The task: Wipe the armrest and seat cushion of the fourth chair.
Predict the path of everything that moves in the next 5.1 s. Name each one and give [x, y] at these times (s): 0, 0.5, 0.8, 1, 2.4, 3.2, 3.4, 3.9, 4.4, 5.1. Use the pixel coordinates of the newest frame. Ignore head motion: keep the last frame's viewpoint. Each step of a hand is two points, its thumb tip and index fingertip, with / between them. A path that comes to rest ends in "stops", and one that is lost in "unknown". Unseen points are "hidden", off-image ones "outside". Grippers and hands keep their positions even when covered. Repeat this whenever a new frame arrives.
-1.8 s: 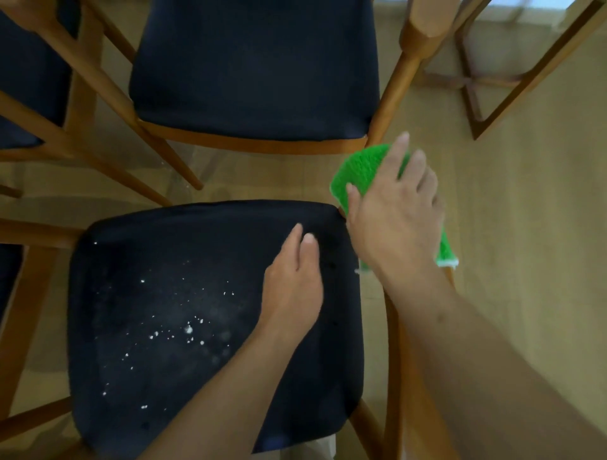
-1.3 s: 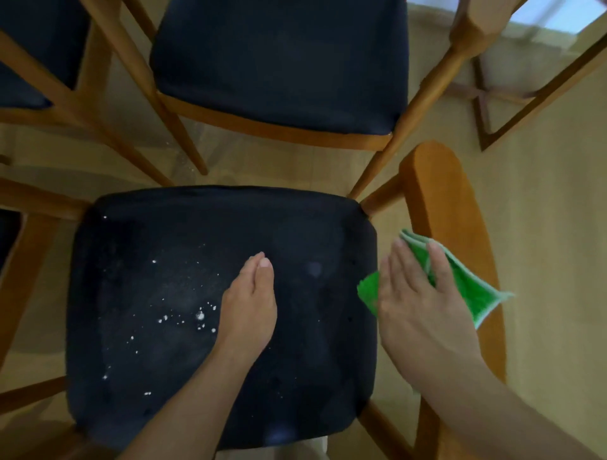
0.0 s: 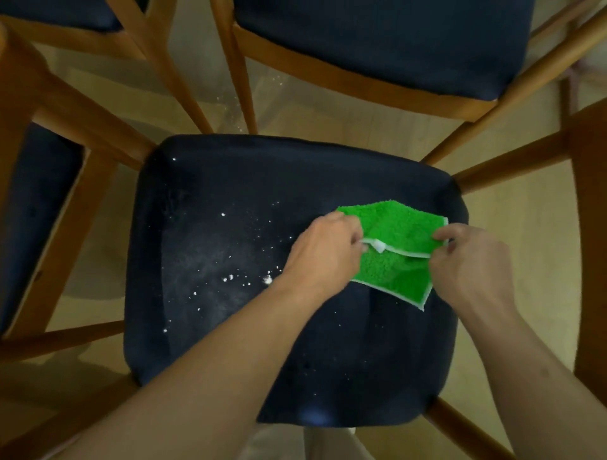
green cleaning cloth: [394, 250] [438, 130] [344, 236] [339, 236] [241, 312] [214, 333] [204, 222] [188, 334] [196, 206] [212, 223]
left hand: [367, 240]/[358, 240] [376, 81]/[366, 82] [281, 283]/[285, 287] [261, 271]/[259, 275] [113, 253]/[137, 263] [83, 278]/[111, 286] [96, 286]/[116, 294] [47, 267]/[84, 273] [63, 281]/[88, 285] [70, 278]/[82, 282]
right hand: [448, 245]/[433, 229] [528, 164]/[498, 172] [388, 290]/[379, 300] [329, 218]/[353, 176] [197, 336]/[182, 295] [168, 371]/[146, 329] [149, 225]/[150, 184] [135, 370]/[124, 338] [148, 195]/[151, 157] [166, 226]/[160, 188]

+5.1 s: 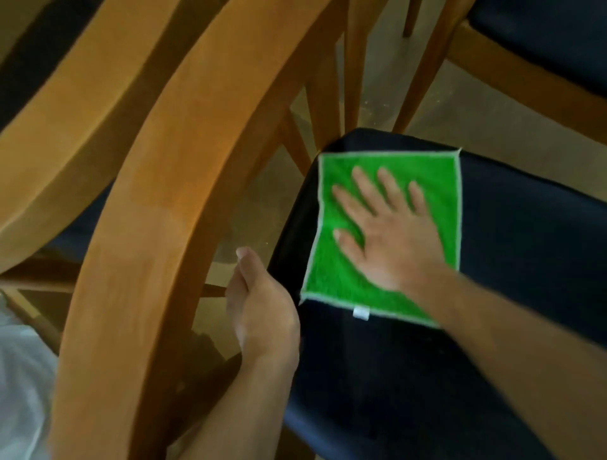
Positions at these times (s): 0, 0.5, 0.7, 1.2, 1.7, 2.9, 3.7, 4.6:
green cleaning cloth: [384, 235] [360, 404] [401, 343] [413, 385] [523, 248] [531, 403] outside outside
left hand: [245, 248]/[242, 252] [247, 241]/[248, 243] [285, 247]/[281, 236] [332, 256]/[322, 234] [403, 261]/[366, 234] [446, 252]/[368, 239] [457, 290]/[367, 235] [449, 297]/[371, 247]
right hand: [337, 222]/[339, 180] [324, 451]/[308, 386] [364, 351]/[349, 296] [364, 389]/[372, 330] [482, 225]/[497, 180] [486, 388]/[525, 349] outside outside

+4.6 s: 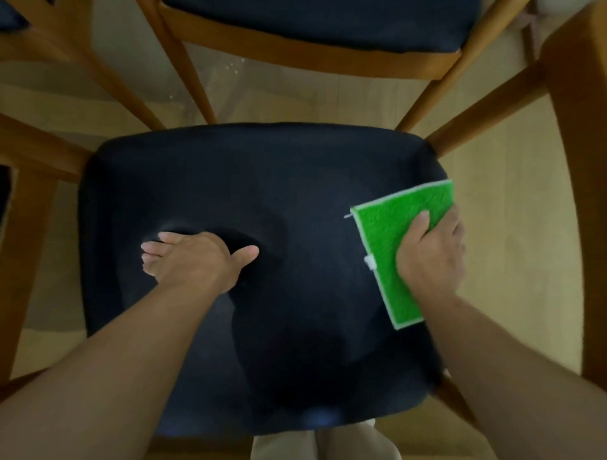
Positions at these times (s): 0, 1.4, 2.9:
green cleaning cloth: [413, 251] [149, 238] [288, 370]
left hand: [255, 250]/[181, 241] [116, 301]/[92, 287] [260, 380]/[237, 315]
right hand: [425, 214]/[458, 208] [105, 259]/[101, 208] [318, 362]/[302, 304]

